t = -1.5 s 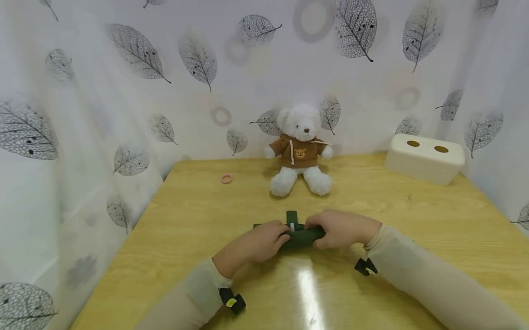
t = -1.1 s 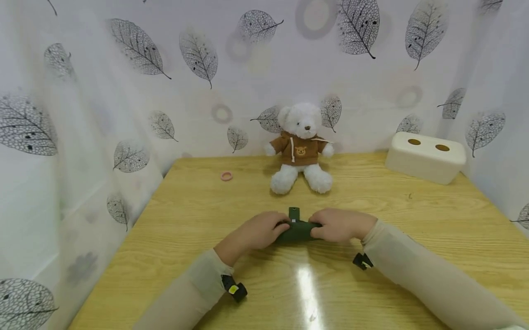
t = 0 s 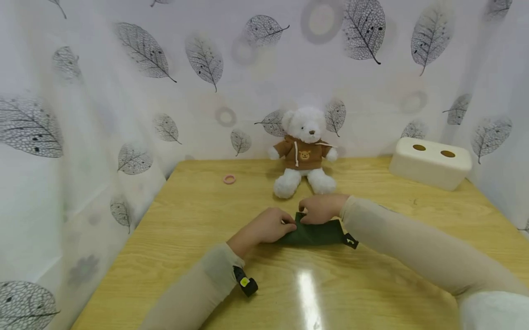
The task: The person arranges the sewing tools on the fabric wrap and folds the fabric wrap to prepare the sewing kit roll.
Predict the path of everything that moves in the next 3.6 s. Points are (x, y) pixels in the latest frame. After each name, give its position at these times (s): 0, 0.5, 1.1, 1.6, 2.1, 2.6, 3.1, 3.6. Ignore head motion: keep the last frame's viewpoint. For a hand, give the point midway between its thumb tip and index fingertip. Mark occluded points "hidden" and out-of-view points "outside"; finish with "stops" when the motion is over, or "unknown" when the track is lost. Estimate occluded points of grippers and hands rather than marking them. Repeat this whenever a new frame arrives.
right hand: (300, 219) (298, 217) (296, 222) (297, 225) (295, 231) (294, 229) stops

